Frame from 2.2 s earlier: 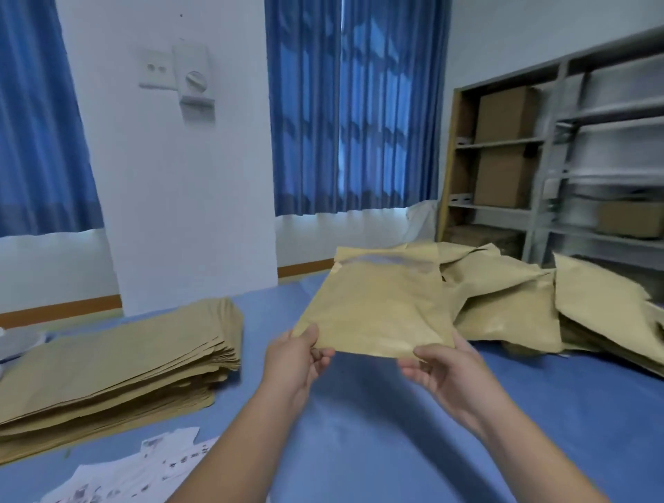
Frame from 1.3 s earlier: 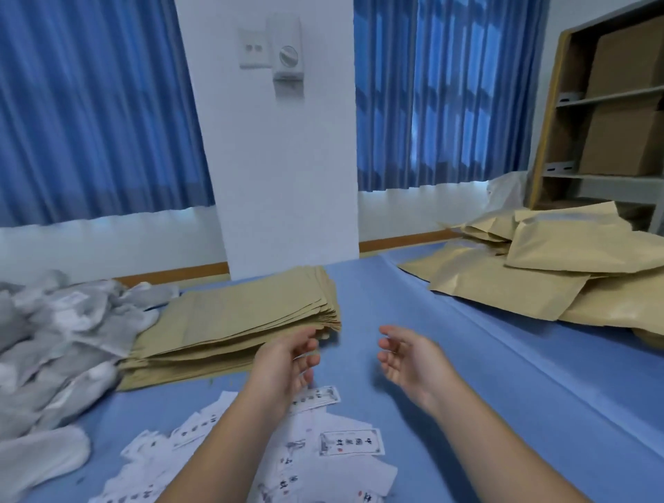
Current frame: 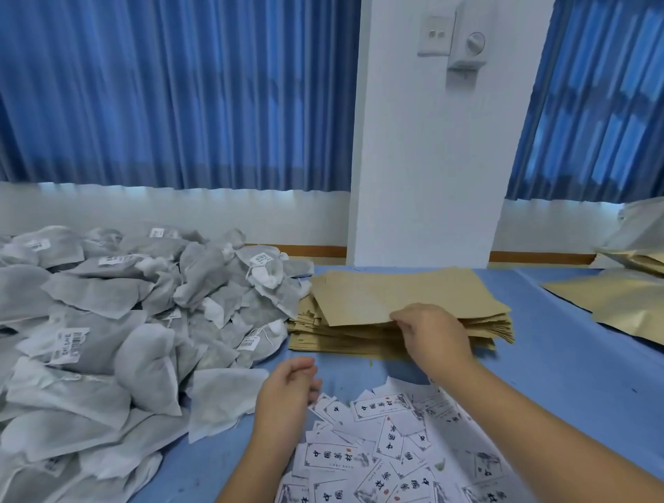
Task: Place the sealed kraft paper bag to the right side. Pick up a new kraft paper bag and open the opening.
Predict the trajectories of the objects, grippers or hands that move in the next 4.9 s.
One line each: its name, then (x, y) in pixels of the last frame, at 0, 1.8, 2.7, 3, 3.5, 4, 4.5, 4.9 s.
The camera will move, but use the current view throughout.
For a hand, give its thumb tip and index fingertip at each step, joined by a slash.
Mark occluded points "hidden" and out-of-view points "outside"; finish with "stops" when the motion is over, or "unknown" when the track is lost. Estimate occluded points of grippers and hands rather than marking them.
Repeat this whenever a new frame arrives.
kraft paper bag: (407, 296) (395, 314) (417, 333) (416, 332) (416, 330) (415, 329) (411, 328) (395, 326)
left hand: (307, 372)/(314, 365) (310, 354)/(334, 350) (349, 352)/(351, 358) (346, 350)/(345, 347) (353, 350)/(346, 349) (355, 354)/(362, 351) (351, 367)/(350, 370) (369, 342)/(375, 354)
right hand: (406, 319)/(391, 317) (392, 384)/(365, 364) (346, 353)/(345, 345) (345, 357)/(349, 349) (351, 357)/(355, 353) (362, 353)/(359, 352) (355, 369)/(371, 365) (364, 352)/(375, 360)

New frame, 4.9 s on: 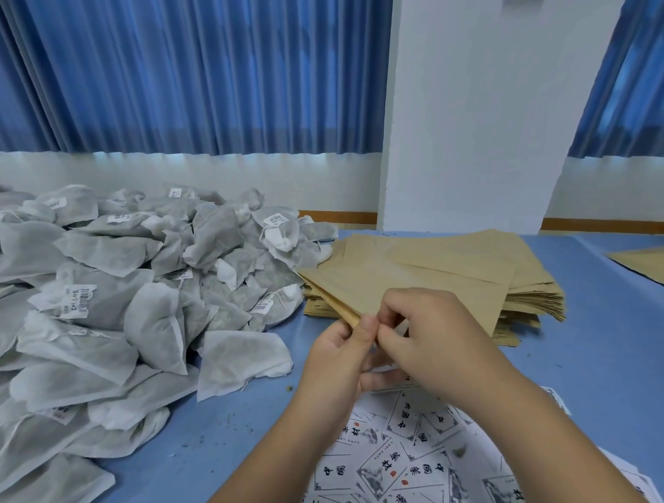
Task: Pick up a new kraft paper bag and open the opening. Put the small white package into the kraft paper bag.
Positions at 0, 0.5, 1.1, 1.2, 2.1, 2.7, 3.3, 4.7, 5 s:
kraft paper bag: (415, 296) (414, 294) (441, 306) (443, 306) (476, 287) (491, 338) (463, 337) (468, 332) (474, 330)
small white packages: (156, 325) (156, 325) (156, 325) (156, 325) (156, 325) (156, 325) (157, 323) (290, 322) (343, 358)
left hand: (380, 314)/(390, 326) (372, 329)/(393, 333) (369, 330)/(372, 325) (365, 337)/(376, 332) (382, 369)/(393, 370) (376, 356)/(379, 331) (193, 308)/(137, 284) (307, 334)/(288, 289) (356, 367)/(370, 328)
right hand: (375, 324)/(387, 334) (382, 324)/(395, 336) (363, 321)/(378, 332) (362, 324)/(376, 335) (421, 308)/(407, 308) (393, 323)/(383, 307) (384, 333)/(373, 317) (389, 330)/(355, 310) (386, 329)/(357, 313)

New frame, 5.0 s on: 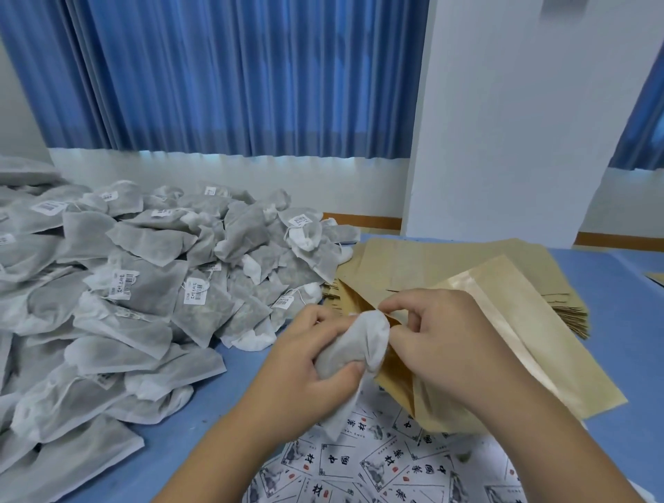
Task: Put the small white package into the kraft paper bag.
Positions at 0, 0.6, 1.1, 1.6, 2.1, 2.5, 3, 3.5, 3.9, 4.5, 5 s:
kraft paper bag: (482, 337) (516, 344) (522, 341) (524, 346) (516, 346) (523, 347) (525, 347) (514, 346) (492, 332) (482, 316) (487, 314)
small white packages: (353, 353) (381, 364) (386, 373) (379, 342) (335, 307) (377, 363) (402, 339) (396, 325) (393, 307) (393, 299) (394, 297)
small white packages: (244, 231) (244, 231) (244, 231) (244, 231) (244, 231) (244, 231) (244, 231) (244, 231) (244, 231) (253, 226) (346, 229)
left hand: (364, 363)/(380, 327) (393, 330)/(381, 333) (386, 396)/(407, 335) (387, 362)/(381, 320) (332, 315)/(332, 267) (373, 372)/(383, 345) (408, 359)/(413, 349) (397, 322)/(412, 305) (363, 308)/(377, 287) (262, 224)/(247, 206) (339, 215)/(339, 218)
right hand: (396, 329)/(369, 312) (400, 323)/(380, 311) (406, 319)/(385, 314) (408, 317)/(385, 305) (411, 316)/(386, 306) (403, 317)/(378, 293) (407, 319)/(382, 293) (413, 309)/(386, 282) (413, 309)/(389, 285) (402, 319)/(382, 300) (402, 320)/(380, 300)

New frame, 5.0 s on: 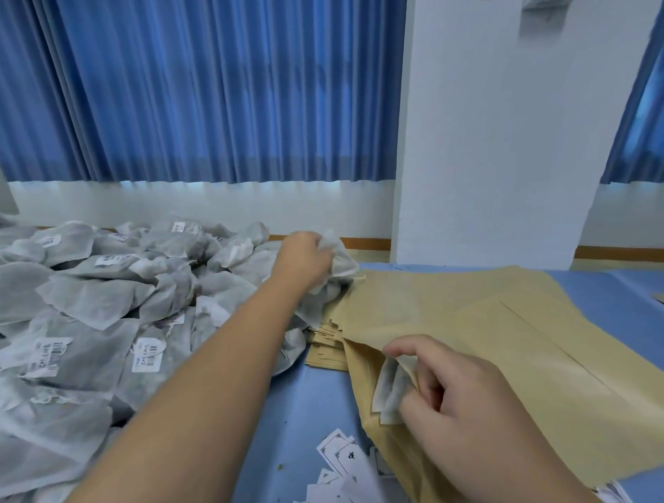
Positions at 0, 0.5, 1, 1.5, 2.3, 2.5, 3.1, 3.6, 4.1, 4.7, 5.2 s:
kraft paper bag: (514, 389) (515, 383) (518, 383) (557, 388) (556, 392) (583, 400) (606, 417) (563, 439) (543, 377) (546, 367) (541, 367)
small white packages: (392, 389) (396, 389) (400, 388) (416, 396) hidden hidden hidden hidden hidden hidden hidden
small white packages: (330, 264) (354, 273) (363, 279) (333, 346) (388, 431) (410, 425) (443, 412) hidden hidden hidden hidden
small white package: hidden (298, 305) (298, 305) (298, 305) (298, 305) (298, 305) (298, 305) (298, 305) (298, 305) (316, 303) (457, 403)
left hand: (321, 249)/(321, 253) (348, 262)/(349, 266) (360, 289)/(353, 280) (333, 345)/(347, 289) (377, 425)/(411, 372) (419, 412)/(422, 358) (442, 434)/(469, 390) (439, 413)/(455, 383) (332, 317)/(345, 317) (304, 312)/(300, 285) (410, 414)/(415, 375)
right hand: (402, 393)/(372, 372) (411, 403)/(375, 348) (408, 395)/(378, 364) (434, 380)/(402, 344) (454, 363)/(424, 331) (440, 370)/(405, 336) (467, 364)/(433, 327) (445, 396)/(396, 345) (464, 349)/(441, 316) (468, 353)/(445, 316) (477, 345)/(458, 313)

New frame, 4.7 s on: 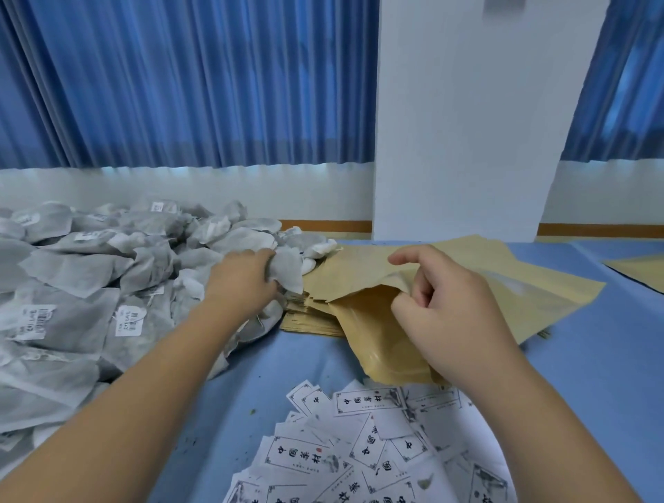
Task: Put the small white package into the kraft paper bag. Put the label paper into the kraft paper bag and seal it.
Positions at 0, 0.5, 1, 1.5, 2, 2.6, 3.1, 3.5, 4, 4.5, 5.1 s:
kraft paper bag: (462, 306) (457, 306) (464, 314) (457, 310) (452, 310) (415, 329) (357, 348) (278, 433) (298, 443) (307, 434) (312, 429)
small white package: (284, 270) (378, 332) (390, 306) (410, 323) (411, 318) (358, 342) (284, 372) outside hidden hidden hidden
white printed label paper: hidden hidden hidden (363, 399) (343, 339) (346, 335) hidden hidden hidden hidden hidden
left hand: (276, 280)/(272, 256) (356, 353)/(361, 322) (390, 336)/(393, 342) (364, 400)/(359, 384) (334, 335)/(339, 337) (362, 379)/(371, 366) (362, 395)/(369, 385) (232, 426)/(181, 329) (285, 490)/(308, 415) (242, 481)/(258, 470) outside/(311, 497)
right hand: (403, 300)/(382, 268) (411, 293)/(392, 265) (402, 297)/(380, 267) (424, 290)/(408, 268) (430, 285)/(411, 273) (384, 295)/(353, 286) (356, 304)/(314, 288) (268, 419)/(242, 379) outside/(286, 488) outside/(296, 483) outside

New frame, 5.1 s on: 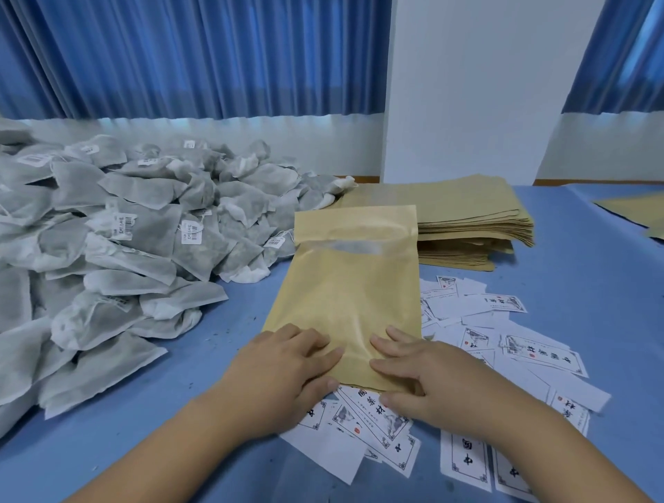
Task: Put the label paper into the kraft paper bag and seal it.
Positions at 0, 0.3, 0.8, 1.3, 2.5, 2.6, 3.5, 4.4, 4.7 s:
kraft paper bag: (351, 296) (349, 290) (352, 278) (356, 281) (354, 294) (353, 293) (341, 299) (331, 297) (370, 300)
left hand: (339, 374)/(348, 344) (340, 374)/(346, 343) (277, 333)/(276, 335) (273, 334)/(281, 332) (311, 358)/(320, 361) (313, 361)/(317, 365) (313, 351)/(324, 358) (218, 280)/(268, 284) (287, 321)/(306, 289)
right hand: (370, 392)/(354, 360) (393, 371)/(390, 381) (425, 328)/(415, 326) (439, 330)/(425, 317) (409, 355)/(397, 351) (411, 358)/(397, 354) (379, 352)/(371, 358) (367, 364)/(366, 321) (437, 373)/(424, 302)

